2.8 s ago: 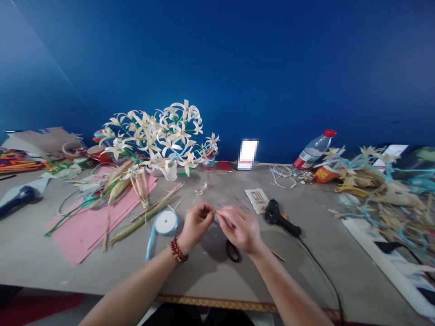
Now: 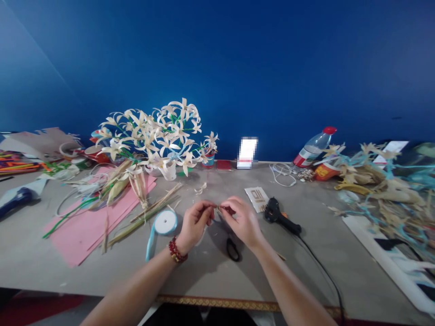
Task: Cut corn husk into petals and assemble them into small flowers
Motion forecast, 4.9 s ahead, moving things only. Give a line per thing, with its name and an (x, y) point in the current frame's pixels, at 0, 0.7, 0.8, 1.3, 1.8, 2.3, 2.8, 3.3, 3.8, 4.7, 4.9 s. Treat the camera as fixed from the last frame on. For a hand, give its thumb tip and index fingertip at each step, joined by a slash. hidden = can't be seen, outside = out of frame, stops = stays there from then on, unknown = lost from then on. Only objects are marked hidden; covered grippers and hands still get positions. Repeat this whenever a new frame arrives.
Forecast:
left hand: (212, 207)/(216, 207) (216, 212)/(220, 208) (215, 213)/(220, 209) (215, 212)/(218, 208) (213, 210)/(214, 209) (211, 210)/(213, 212) (210, 211)/(211, 212) (210, 212)/(212, 214) (209, 213)/(210, 215) (209, 212)/(213, 212) (213, 212)/(213, 210)

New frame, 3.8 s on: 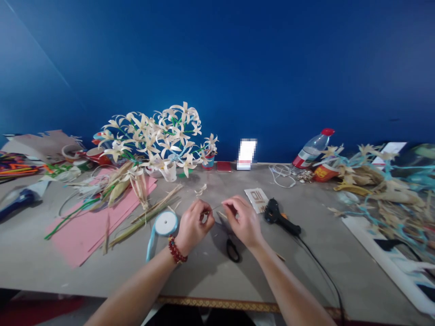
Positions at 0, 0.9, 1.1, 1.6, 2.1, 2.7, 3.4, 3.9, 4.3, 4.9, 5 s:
left hand: (209, 214)/(210, 215) (209, 213)/(213, 213) (213, 212)/(213, 211) (209, 211)/(211, 213) (211, 212)/(212, 212) (207, 210)/(211, 212) (211, 212)/(217, 205) (213, 214)/(219, 202) (215, 216)/(221, 210) (214, 214)/(216, 215) (213, 213)/(217, 215)
right hand: (226, 206)/(223, 207) (228, 205)/(225, 206) (230, 204)/(226, 206) (229, 205)/(226, 206) (229, 206)/(226, 206) (229, 206)/(225, 207) (254, 199)/(255, 190) (243, 204)/(238, 201) (225, 213)/(222, 216) (222, 213)/(220, 216) (221, 212)/(219, 215)

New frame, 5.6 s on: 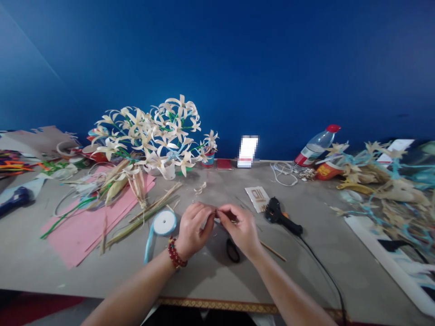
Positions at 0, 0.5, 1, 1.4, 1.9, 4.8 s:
right hand: (219, 212)/(217, 216) (217, 215)/(219, 215) (218, 215)/(216, 215) (217, 214)/(217, 215) (218, 213)/(216, 214) (235, 199)/(235, 195)

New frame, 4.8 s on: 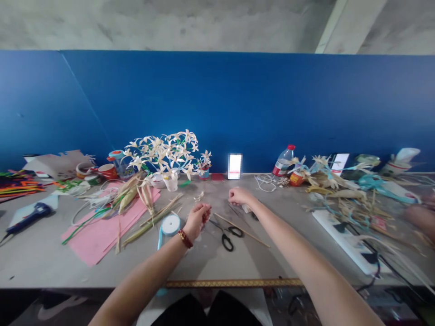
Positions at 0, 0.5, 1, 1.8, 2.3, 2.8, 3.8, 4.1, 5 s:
thin metal wire: (230, 201) (230, 203) (224, 206) (211, 211) stops
left hand: (212, 206)/(209, 209) (207, 213)/(204, 216) (206, 210)/(203, 214) (210, 203)/(209, 207) (209, 207)/(209, 209) stops

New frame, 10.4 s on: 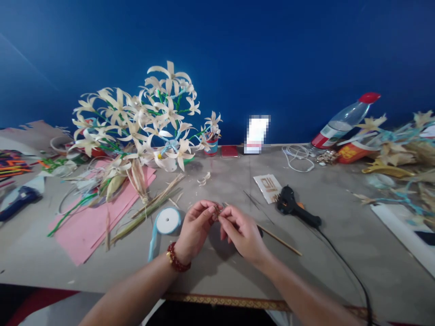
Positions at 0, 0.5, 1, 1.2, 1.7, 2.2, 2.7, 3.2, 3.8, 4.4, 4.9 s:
left hand: (215, 208)/(214, 208) (217, 210)/(216, 208) (220, 213)/(217, 210) (221, 214)/(219, 212) (217, 211)/(217, 214) (214, 208)/(215, 210) (214, 208)/(215, 211) stops
right hand: (220, 216)/(221, 224) (225, 214)/(223, 218) (224, 214)/(222, 214) (225, 214)/(223, 215) (227, 216)/(224, 216) (223, 218)/(221, 220) (224, 218)/(222, 222) stops

